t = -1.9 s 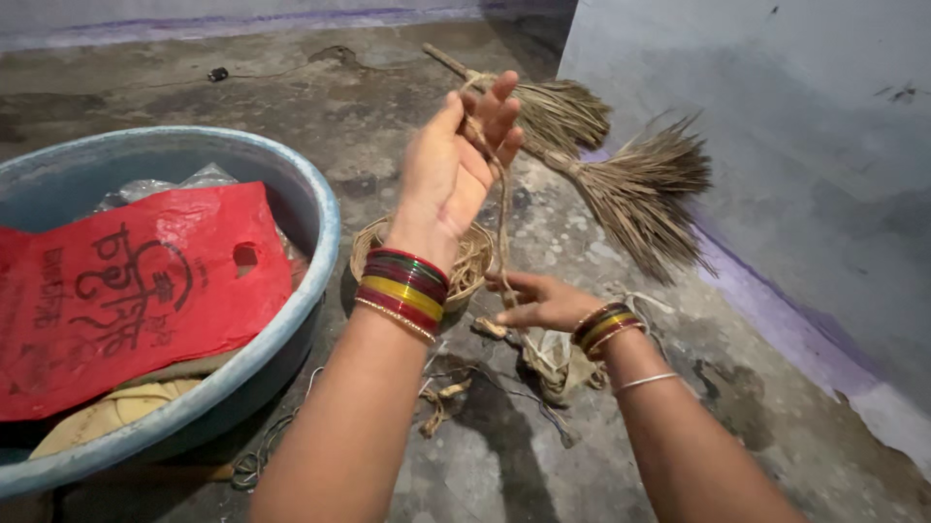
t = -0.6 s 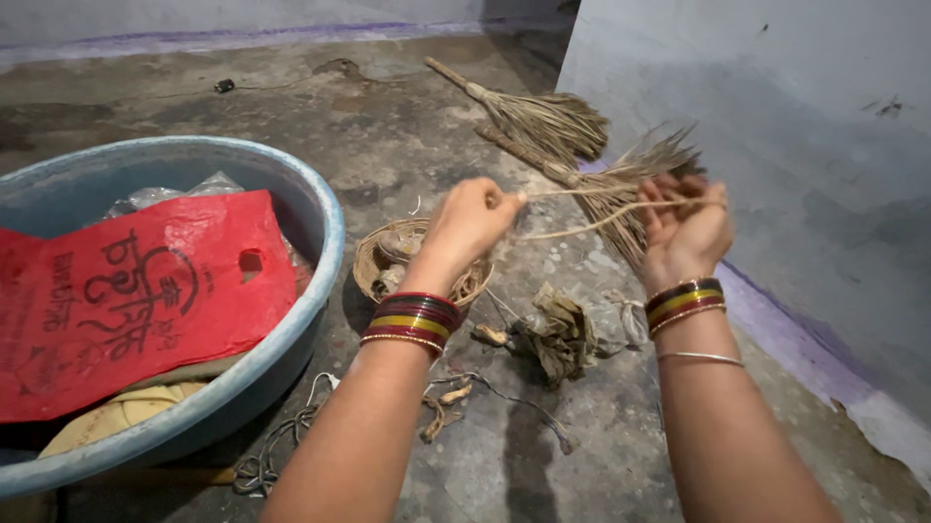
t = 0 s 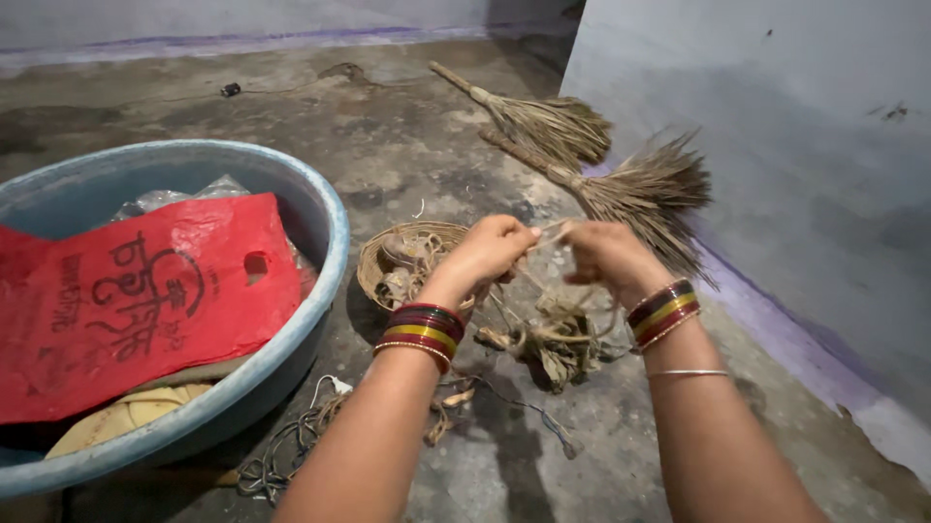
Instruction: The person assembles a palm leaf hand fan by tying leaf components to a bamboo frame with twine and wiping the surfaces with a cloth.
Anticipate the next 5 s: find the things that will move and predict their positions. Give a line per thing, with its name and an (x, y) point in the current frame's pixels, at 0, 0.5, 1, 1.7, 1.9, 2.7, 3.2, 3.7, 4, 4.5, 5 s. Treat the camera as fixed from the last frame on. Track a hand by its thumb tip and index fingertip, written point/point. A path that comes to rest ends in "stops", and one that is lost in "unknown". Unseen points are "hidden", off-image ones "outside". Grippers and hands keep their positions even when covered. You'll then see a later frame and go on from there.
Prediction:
tan jute twine: (550, 247) (617, 234) (609, 199) (756, 163) (618, 210) (569, 200) (493, 157) (437, 252) (443, 244) (434, 266) (434, 266)
thin white stick: (505, 308) (505, 308) (505, 308) (505, 308) (505, 308) (505, 308) (505, 308) (505, 308) (505, 308) (511, 308) (588, 213)
left hand: (542, 232)/(533, 249) (504, 348)/(511, 345) (598, 278)/(576, 221) (496, 343)/(492, 342) (535, 275)/(517, 265) (601, 274)/(598, 258) (456, 175)/(464, 164) (434, 258)/(400, 240) (444, 247)/(425, 232) (467, 326)/(458, 323) (433, 371)/(434, 376)
right hand: (563, 229)/(562, 245) (762, 171)/(738, 158) (637, 144)/(604, 161) (826, 105)/(868, 65) (622, 166)/(611, 158) (579, 169)/(570, 175) (548, 166)/(540, 165) (496, 293)/(507, 280) (523, 294)/(528, 283) (522, 335)/(532, 326) (562, 256)/(562, 250)

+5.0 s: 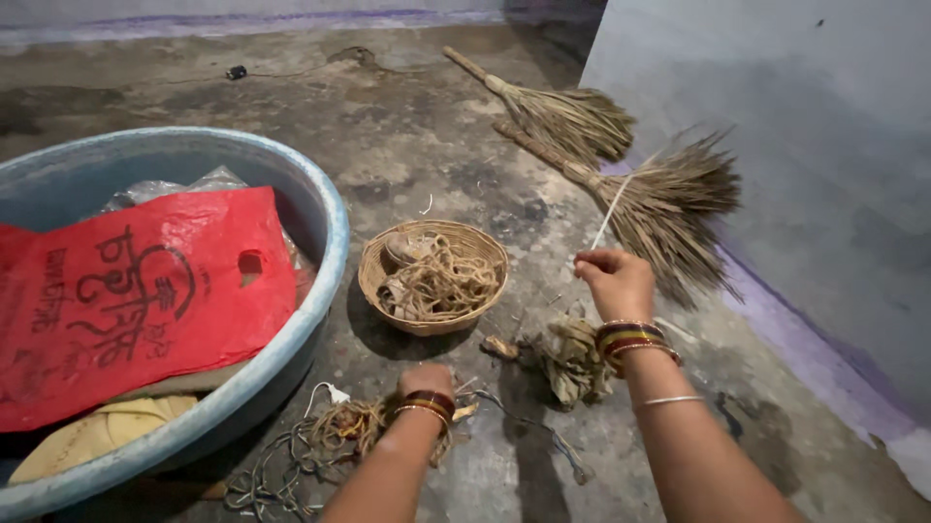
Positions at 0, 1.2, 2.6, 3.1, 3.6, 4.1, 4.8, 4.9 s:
dirty olive cloth rag: (572, 360) (572, 360) (576, 339) (590, 358) (588, 369) stops
thin white stick: (608, 218) (492, 279) (369, 248) (384, 277) stops
thin white stick: hidden (500, 282) hidden (393, 312) stops
thin grey wire: (538, 426) (538, 426) (538, 426) (526, 417) (509, 405) outside stops
left hand: (437, 379)/(438, 383) (496, 287)/(499, 290) (444, 272)/(429, 244) (468, 410)/(469, 406) (465, 372)/(456, 371) (423, 393)/(417, 381) (464, 417)/(459, 404) (468, 419)/(462, 405)
right hand: (580, 265)/(580, 258) (519, 343)/(513, 342) (553, 381)/(562, 357) (578, 383)/(583, 355) (596, 343)/(605, 326) (539, 382)/(547, 363) (549, 496)/(552, 485) (552, 503)/(556, 491)

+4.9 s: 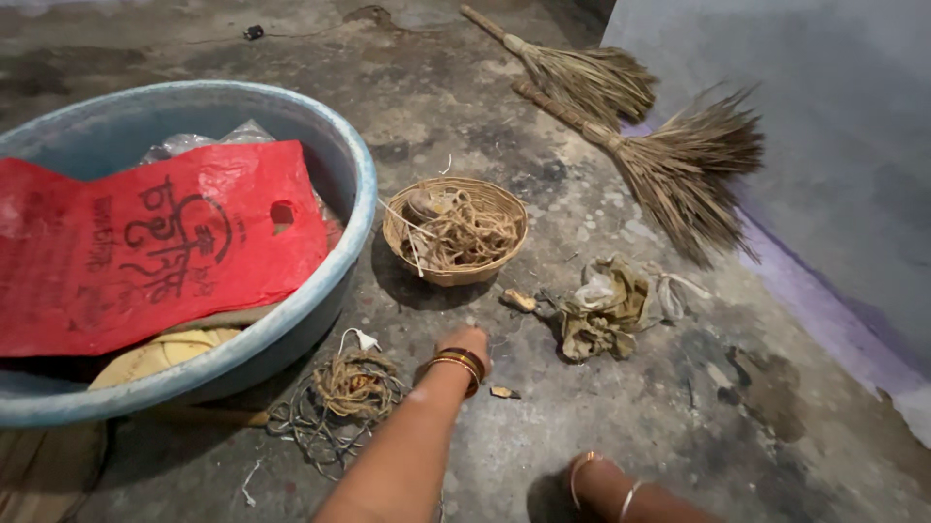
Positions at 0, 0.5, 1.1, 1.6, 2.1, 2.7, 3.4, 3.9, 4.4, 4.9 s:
palm leaf hand fan: (55, 465) (55, 465) (55, 465) (55, 465) (55, 465) (55, 465) (55, 465) (55, 465) outside outside
blue plastic basin with red bag: (177, 247) (177, 247) (177, 247) (177, 247) (177, 247) (166, 247) (134, 196) (136, 171) (116, 181) (116, 181)
left hand: (481, 361)/(475, 350) (561, 249)/(560, 253) (513, 197)/(522, 207) (541, 162)/(559, 184) (494, 158)/(464, 175) (412, 190)/(383, 195) (346, 141)/(317, 165) (249, 203)/(248, 224) (250, 393)/(283, 332) (157, 426)/(161, 406)
right hand: (558, 437)/(562, 428) (542, 311)/(541, 280) (579, 165)/(589, 112) (526, 256)/(535, 227) (424, 235)/(431, 212) (214, 382)/(201, 363) (234, 278)/(231, 235) (232, 376)/(217, 351) (265, 437)/(270, 400) (146, 421)/(169, 393)

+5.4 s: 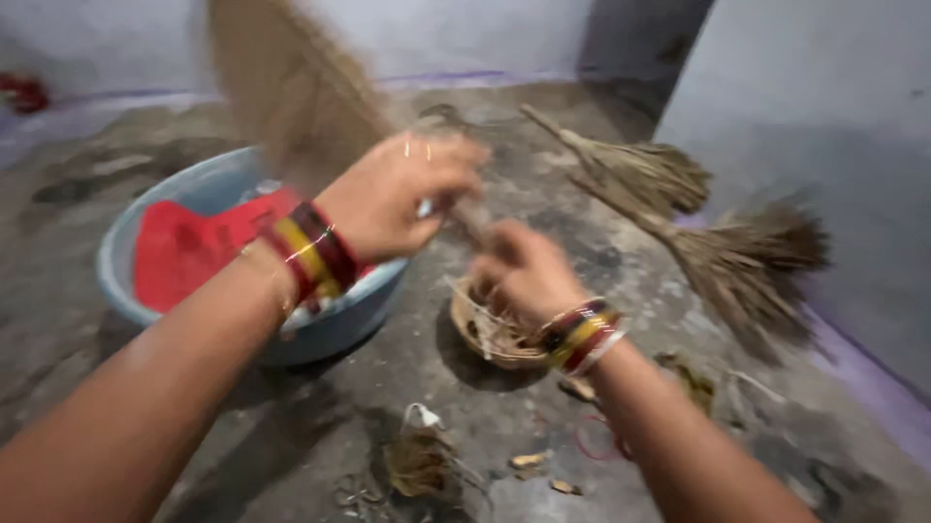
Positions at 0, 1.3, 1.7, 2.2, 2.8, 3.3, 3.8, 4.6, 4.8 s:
dirty olive cloth rag: (684, 389) (684, 389) (684, 389) (684, 389) (684, 389) (684, 389) (655, 391) (824, 248) outside
palm leaf hand fan: (298, 87) (603, 151) (625, 79) (549, 43) (500, 65) (513, 94) (516, 114) (625, 105) (688, 122)
left hand: (443, 209)/(470, 192) (481, 139)/(533, 158) (632, 177)/(647, 200) (608, 173)/(626, 187) (577, 157)/(597, 176) (571, 160)/(604, 183) (563, 179)/(589, 201) (627, 221)/(638, 231) (648, 257)/(654, 253)
right hand: (477, 264)/(476, 247) (675, 303)/(677, 277) (661, 271)/(644, 310) (675, 263)/(699, 200) (590, 317)/(570, 322) (628, 323)/(633, 317) (696, 374)/(680, 385) (898, 220)/outside outside

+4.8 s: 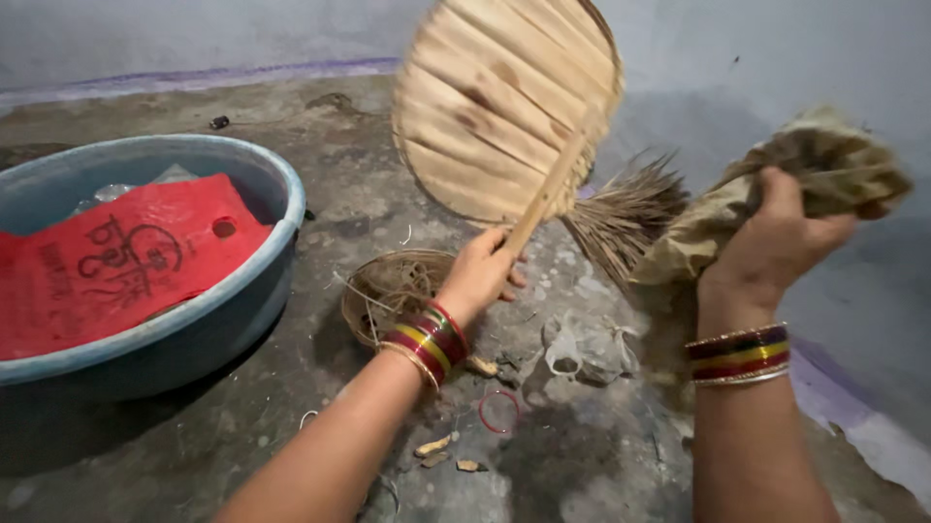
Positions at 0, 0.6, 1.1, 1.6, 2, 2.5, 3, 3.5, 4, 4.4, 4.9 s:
dirty olive cloth rag: (756, 196) (598, 198) (615, 182) (598, 176) (539, 205) (592, 170) (497, 198) (529, 225) (456, 225) (473, 186) (490, 247)
palm leaf hand fan: (506, 109) (581, 134) (584, 175) (592, 185) (607, 198) (614, 231) (523, 154) (433, 133) (322, 63) (267, 39) (264, 49)
left hand: (517, 242)/(525, 237) (574, 305)/(576, 287) (584, 347)/(589, 329) (589, 348)/(599, 325) (577, 369)/(583, 356) (568, 386)/(569, 383) (533, 324)/(539, 323) (485, 248)/(512, 274) (434, 189)/(463, 197) (440, 158)/(473, 128) (440, 137)/(466, 120)
right hand: (775, 165)/(814, 158) (602, 225)/(615, 160) (612, 192)/(625, 161) (596, 184)/(603, 167) (564, 225)/(555, 201) (610, 175)/(604, 165) (526, 233)/(521, 205) (543, 236)/(547, 204) (464, 295)/(470, 254) (489, 259)/(483, 228) (489, 273)/(511, 235)

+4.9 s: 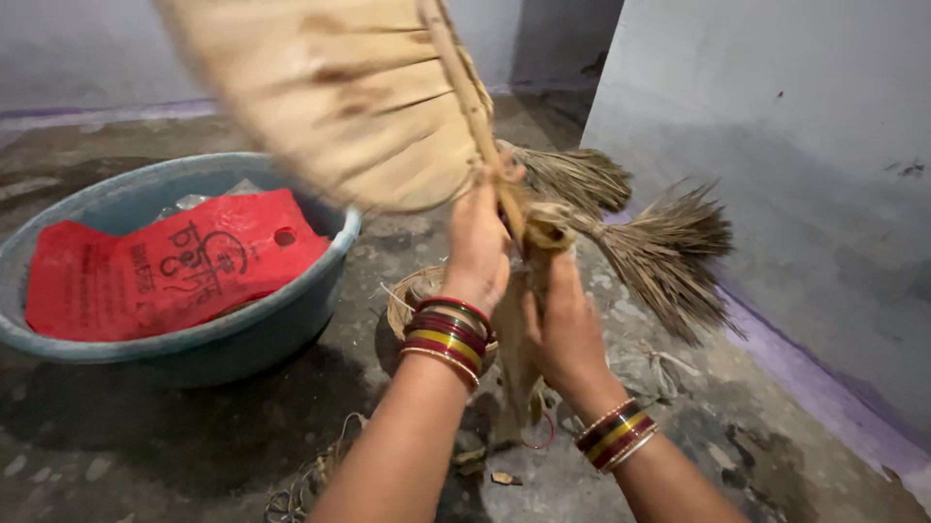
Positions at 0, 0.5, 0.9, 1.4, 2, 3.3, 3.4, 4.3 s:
dirty olive cloth rag: (535, 261) (528, 342) (616, 302) (646, 298) (678, 238) (584, 312) (566, 268) (639, 367)
palm leaf hand fan: (342, 87) (579, 46) (487, 96) (610, 245) (645, 293) (579, 225) (578, 224) (564, 232)
left hand: (488, 164)/(511, 149) (501, 155)/(511, 158) (473, 168)/(480, 185) (583, 311)/(577, 305) (587, 333)/(587, 323) (533, 261)/(538, 280) (523, 250)/(534, 249) (512, 242)/(518, 254)
right hand: (527, 290)/(549, 255) (543, 284)/(546, 294) (669, 234)/(653, 253) (637, 207)/(663, 181) (677, 235)/(682, 203) (585, 292)/(572, 262) (569, 289)/(557, 268) (678, 309)/(666, 295)

